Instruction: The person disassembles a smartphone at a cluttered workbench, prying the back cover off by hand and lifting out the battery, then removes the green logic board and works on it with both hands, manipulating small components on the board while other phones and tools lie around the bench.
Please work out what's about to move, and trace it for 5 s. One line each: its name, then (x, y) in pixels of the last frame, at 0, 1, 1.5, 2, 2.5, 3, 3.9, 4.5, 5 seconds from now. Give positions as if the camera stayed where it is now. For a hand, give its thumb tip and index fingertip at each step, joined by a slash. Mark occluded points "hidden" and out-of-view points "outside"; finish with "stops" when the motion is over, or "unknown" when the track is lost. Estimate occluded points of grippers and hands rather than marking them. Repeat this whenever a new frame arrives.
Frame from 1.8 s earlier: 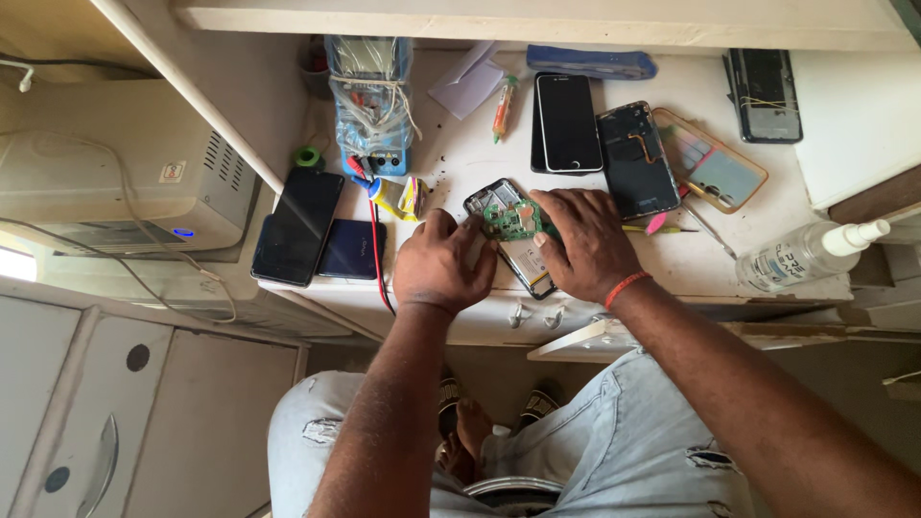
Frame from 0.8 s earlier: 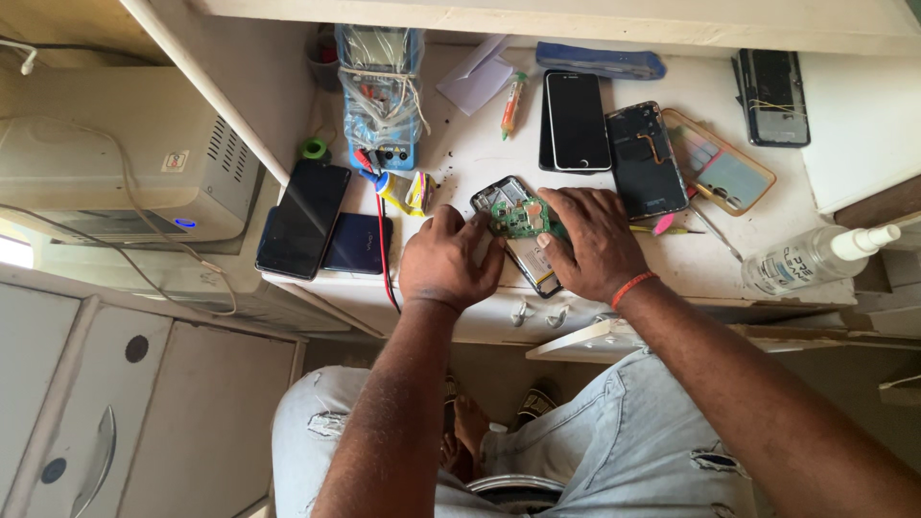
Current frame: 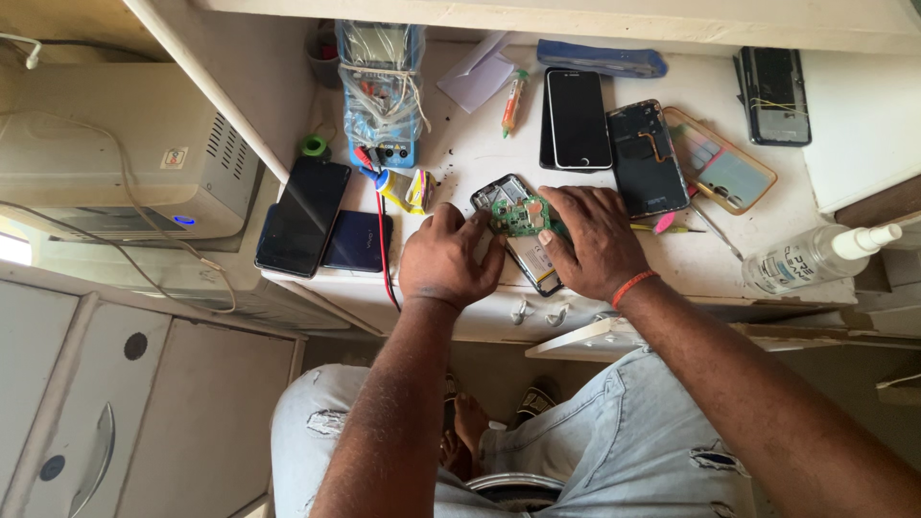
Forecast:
left hand: (499, 240)/(486, 214) (500, 239)/(487, 215) (499, 240)/(486, 215) (499, 240)/(486, 215) (498, 241)/(489, 218) (497, 240)/(490, 214) (499, 240)/(492, 196) stops

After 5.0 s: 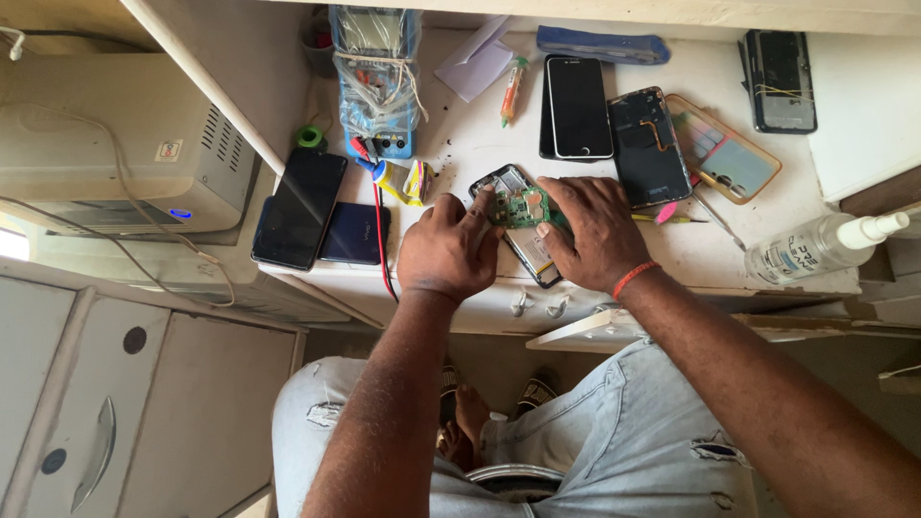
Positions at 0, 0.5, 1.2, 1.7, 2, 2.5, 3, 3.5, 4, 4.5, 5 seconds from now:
left hand: (497, 232)/(491, 188) (497, 231)/(490, 188) (498, 230)/(492, 187) (499, 231)/(491, 189) (501, 232)/(490, 188) (503, 234)/(490, 190) (504, 232)/(484, 188) (496, 230)/(478, 195) stops

